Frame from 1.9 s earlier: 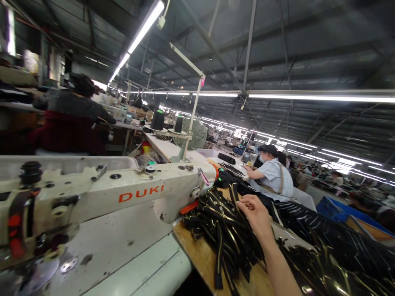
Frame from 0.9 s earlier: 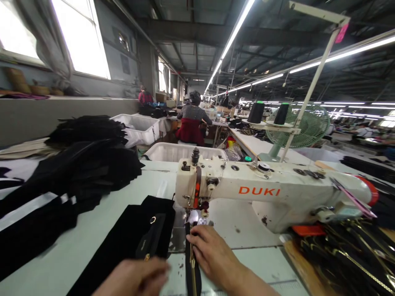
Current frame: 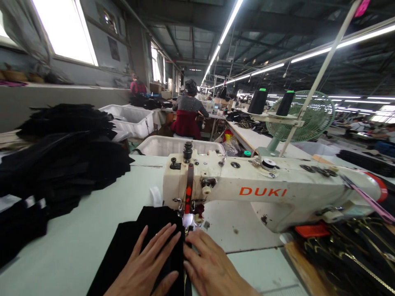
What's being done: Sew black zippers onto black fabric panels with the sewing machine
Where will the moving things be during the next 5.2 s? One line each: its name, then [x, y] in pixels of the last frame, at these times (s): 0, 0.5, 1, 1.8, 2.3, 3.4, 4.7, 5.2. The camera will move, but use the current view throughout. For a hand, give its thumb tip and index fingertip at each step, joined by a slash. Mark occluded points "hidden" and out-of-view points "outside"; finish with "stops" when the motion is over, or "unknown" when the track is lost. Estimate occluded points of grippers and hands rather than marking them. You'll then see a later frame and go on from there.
black zipper with gold teeth: [186, 267] [185, 261] [185, 257] [184, 246] [184, 249] [196, 253] [186, 278] [186, 246]
black fabric panel with gold hardware: [141, 255] [142, 252] [143, 251] [143, 244] [142, 246] [133, 275] [134, 287] [143, 246]
left hand: [172, 272]/[181, 237] [173, 272]/[184, 239] [165, 273]/[184, 237] [165, 260]/[183, 227] [165, 256]/[184, 225] [142, 294]/outside outside unknown
right hand: [184, 262]/[180, 248] [182, 264]/[179, 246] [189, 255]/[181, 239] [185, 241]/[182, 225] [189, 240]/[180, 224] [224, 235]/[219, 241] outside [196, 240]/[178, 233]

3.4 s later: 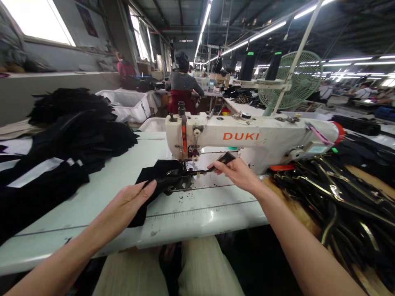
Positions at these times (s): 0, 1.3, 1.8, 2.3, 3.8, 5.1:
black zipper with gold teeth: [193, 173] [189, 197] [188, 185] [187, 182] [187, 193] [184, 180]
black fabric panel with gold hardware: [154, 187] [155, 201] [157, 185] [158, 181] [156, 183] [157, 170]
left hand: [161, 185]/[156, 201] [171, 237]/[189, 214] unknown
right hand: [211, 164]/[209, 172] [192, 220]/[190, 227] [195, 182]/[182, 177] [195, 180]/[191, 174] [194, 173]/[193, 173] [196, 179]/[184, 173]

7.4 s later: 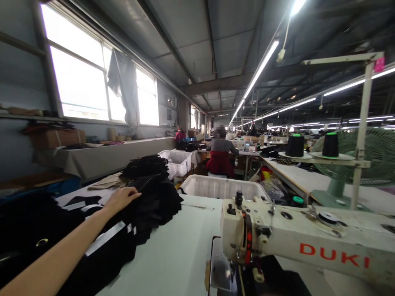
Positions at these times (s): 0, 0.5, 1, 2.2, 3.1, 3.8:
plain black fabric panel: [145, 201] [156, 244] hidden [202, 293] [204, 288] [202, 287]
left hand: [143, 193]/[140, 191] [172, 230]/[170, 240] unknown

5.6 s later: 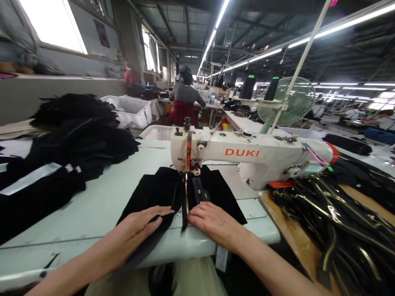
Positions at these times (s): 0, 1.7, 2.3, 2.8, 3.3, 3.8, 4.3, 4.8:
black zipper with gold teeth: [185, 197] [185, 193] [185, 182] [185, 180] [185, 182] [185, 179] [186, 178] [185, 176]
black fabric panel with gold hardware: [215, 197] [213, 195] [210, 187] [211, 182] [212, 180] [211, 180] stops
plain black fabric panel: [150, 206] [150, 201] [153, 187] [157, 179] [156, 178] [155, 177] [157, 175] [157, 171]
right hand: [195, 222]/[188, 221] [186, 214]/[182, 220] [183, 199]/[182, 199] [191, 190]/[188, 180] [190, 179]/[187, 179] [189, 190]/[183, 186] [187, 191]/[183, 186] [188, 185]/[183, 183]

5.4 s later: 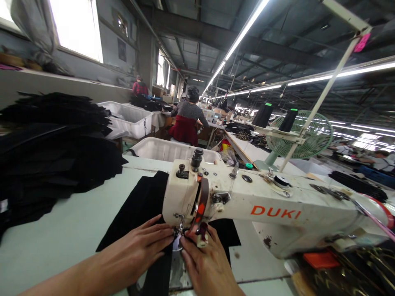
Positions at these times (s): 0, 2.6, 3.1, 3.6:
black zipper with gold teeth: [180, 229] outside hidden hidden
black fabric panel with gold hardware: [221, 234] outside hidden hidden
right hand: [184, 246]/[177, 238] outside unknown

